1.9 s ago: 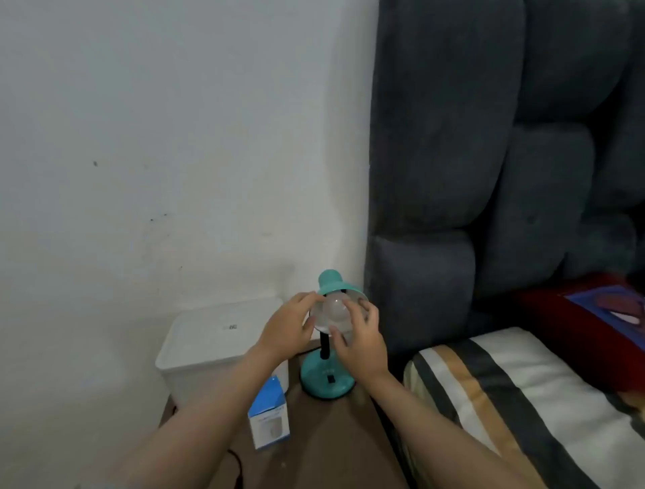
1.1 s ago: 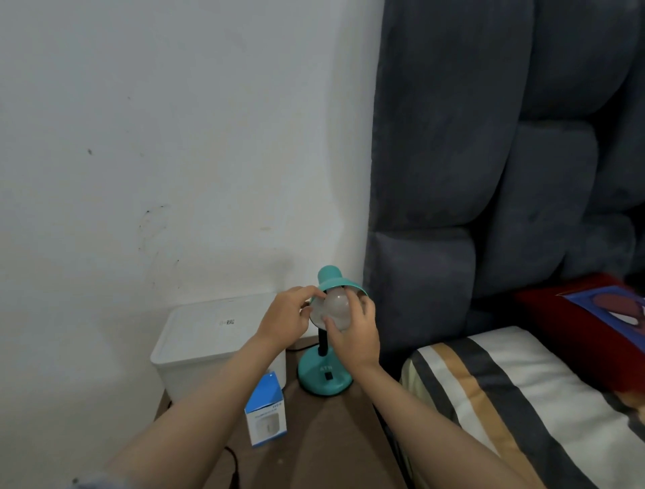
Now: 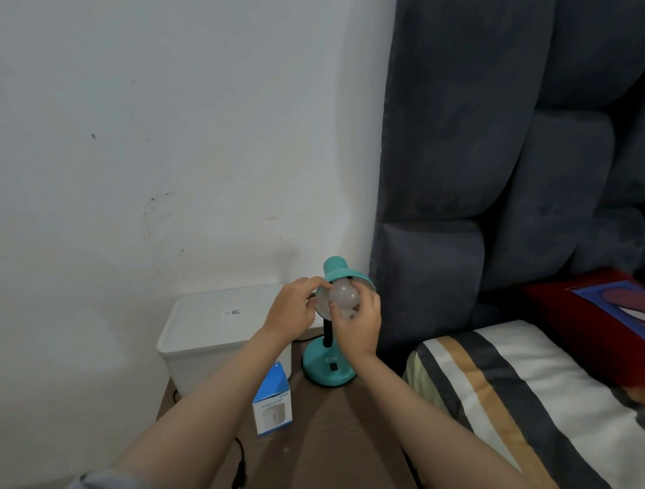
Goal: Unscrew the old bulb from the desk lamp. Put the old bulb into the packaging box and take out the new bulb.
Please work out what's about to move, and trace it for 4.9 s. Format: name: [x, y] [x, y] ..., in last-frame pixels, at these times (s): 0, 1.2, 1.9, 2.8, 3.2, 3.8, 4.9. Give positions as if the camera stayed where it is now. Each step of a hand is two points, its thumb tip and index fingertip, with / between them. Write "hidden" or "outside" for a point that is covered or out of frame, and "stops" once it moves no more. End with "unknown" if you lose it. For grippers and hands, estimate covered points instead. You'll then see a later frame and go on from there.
white light bulb: [345, 294] [347, 296] [348, 298] [347, 299] [350, 317] [313, 401] hidden
blue and white bulb packaging box: [272, 401] [272, 401] [272, 401] [272, 401] [272, 401] [270, 397] [259, 397]
left hand: [311, 302]/[330, 288] [313, 303]/[331, 289] [312, 303]/[331, 290] [313, 301]/[331, 288] [313, 315]/[329, 288] [269, 390]/[252, 371] [263, 395]/[254, 382]
right hand: [334, 303]/[349, 282] [339, 309]/[339, 289] [333, 302]/[351, 285] [349, 323]/[336, 295] [338, 330]/[351, 306] [304, 407]/[318, 387] [276, 395]/[279, 376]

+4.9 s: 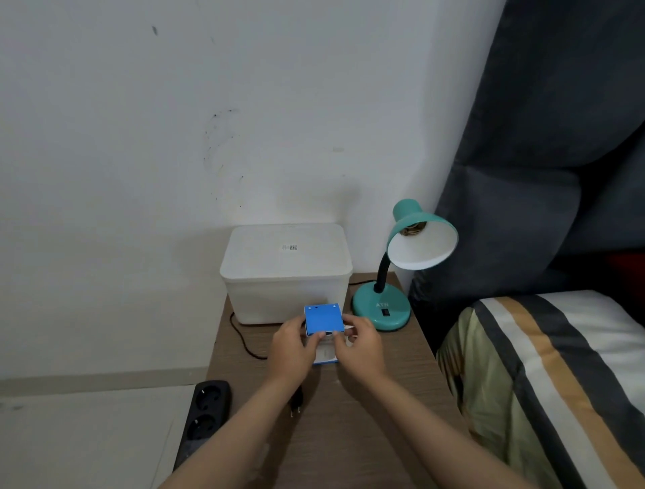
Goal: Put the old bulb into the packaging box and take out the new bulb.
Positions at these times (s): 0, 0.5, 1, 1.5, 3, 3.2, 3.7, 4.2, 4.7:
white LED light bulb: hidden [324, 336] [324, 336] [322, 332] [362, 312] [361, 318] [351, 335] [352, 340] [379, 332]
blue and white bulb packaging box: [324, 332] [327, 342] [326, 341] [326, 342] [327, 339] [327, 341] [326, 340] [324, 340] [333, 343]
left hand: [323, 330]/[313, 317] [326, 343]/[310, 310] [326, 346]/[309, 305] [325, 346]/[310, 305] [324, 344]/[315, 320] [324, 343]/[308, 319] [321, 341]/[310, 313] [320, 341]/[314, 324] [333, 327]/[328, 305]
right hand: [336, 331]/[339, 314] [335, 333]/[346, 297] [330, 334]/[331, 312] [321, 339]/[324, 317] [341, 308]/[349, 302] [335, 306]/[342, 293] [333, 329]/[335, 319] [333, 332]/[336, 321] [367, 336]/[378, 309]

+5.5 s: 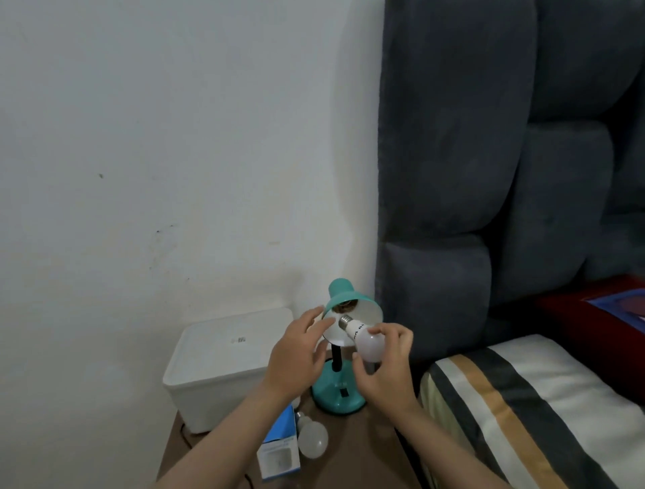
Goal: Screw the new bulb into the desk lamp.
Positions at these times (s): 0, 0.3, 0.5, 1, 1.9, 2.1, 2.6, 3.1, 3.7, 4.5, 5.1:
white LED light bulb: [366, 340] [355, 326] [358, 322] stops
right hand: [356, 357]/[368, 333] [343, 339]/[353, 318] [345, 334]/[353, 313] [345, 336]/[355, 307] [343, 330]/[359, 310] [342, 318]/[365, 316] [342, 328]/[359, 317] [345, 326]/[363, 310] [344, 320]/[365, 312] [342, 334]/[352, 310] [344, 331]/[367, 319]

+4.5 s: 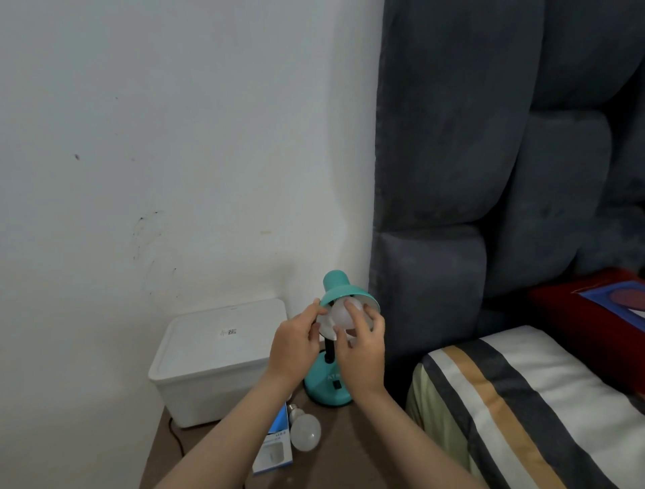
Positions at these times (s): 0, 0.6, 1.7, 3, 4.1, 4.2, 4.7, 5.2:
left hand: [316, 323]/[328, 306] [315, 323]/[327, 308] [315, 324]/[326, 307] [314, 323]/[325, 308] [314, 323]/[324, 313] [314, 324]/[323, 313] [319, 331]/[323, 315] [210, 366]/[188, 347]
right hand: [337, 326]/[347, 302] [339, 323]/[363, 311] [335, 331]/[353, 304] [337, 329]/[345, 301] [341, 326]/[345, 300] [338, 326]/[350, 300] [338, 330]/[357, 311] [247, 360]/[261, 326]

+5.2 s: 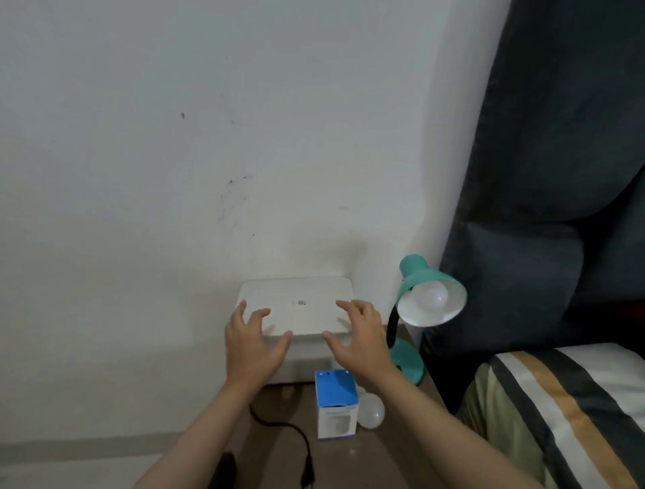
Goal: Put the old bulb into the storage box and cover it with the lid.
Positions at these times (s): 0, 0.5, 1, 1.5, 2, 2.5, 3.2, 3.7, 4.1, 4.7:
white light bulb: [370, 409] [370, 409] [370, 409] [370, 409] [370, 409] [370, 409] [370, 409] [370, 409] [376, 395] [314, 300]
white storage box lid: [296, 305] [294, 306] [292, 287] [351, 460] outside outside outside outside stops
left hand: [289, 332]/[268, 311] [276, 336]/[242, 313] [270, 323]/[233, 297] outside outside outside outside [282, 389]/[245, 365] [277, 330]/[233, 314] [280, 332]/[232, 315]
right hand: [324, 331]/[338, 300] [310, 336]/[339, 302] [309, 325]/[339, 287] outside/[418, 460] outside outside outside [371, 438]/[370, 395] [368, 410]/[376, 381] [312, 311]/[318, 289]

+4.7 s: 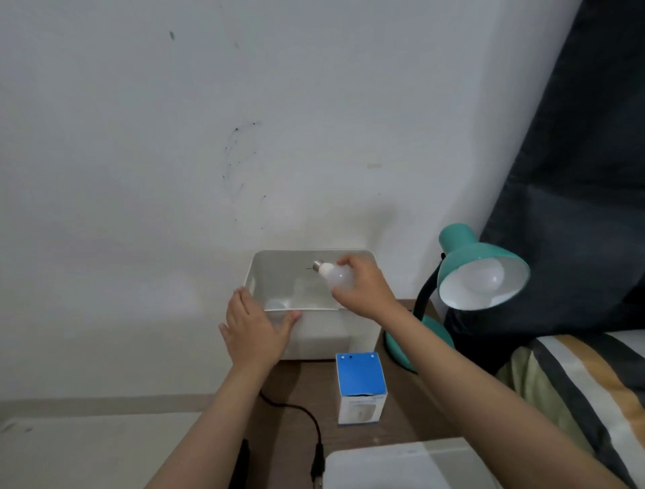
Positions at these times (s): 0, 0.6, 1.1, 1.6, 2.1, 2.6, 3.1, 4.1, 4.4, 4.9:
white storage box lid: [408, 469] [408, 469] [408, 469] outside [413, 475] [311, 296] [314, 276] stops
left hand: [297, 310]/[241, 289] [299, 311]/[243, 291] [313, 363]/[263, 322] outside outside [280, 339]/[250, 326] [288, 294]/[265, 303] [288, 294]/[258, 273] [293, 299]/[260, 277] [289, 338]/[257, 306]
right hand: [333, 287]/[339, 262] [338, 282]/[335, 255] [425, 442]/[422, 407] outside outside [352, 324]/[371, 298] [346, 293]/[361, 292] [348, 291]/[364, 275] [353, 295]/[367, 279] [335, 324]/[344, 305]

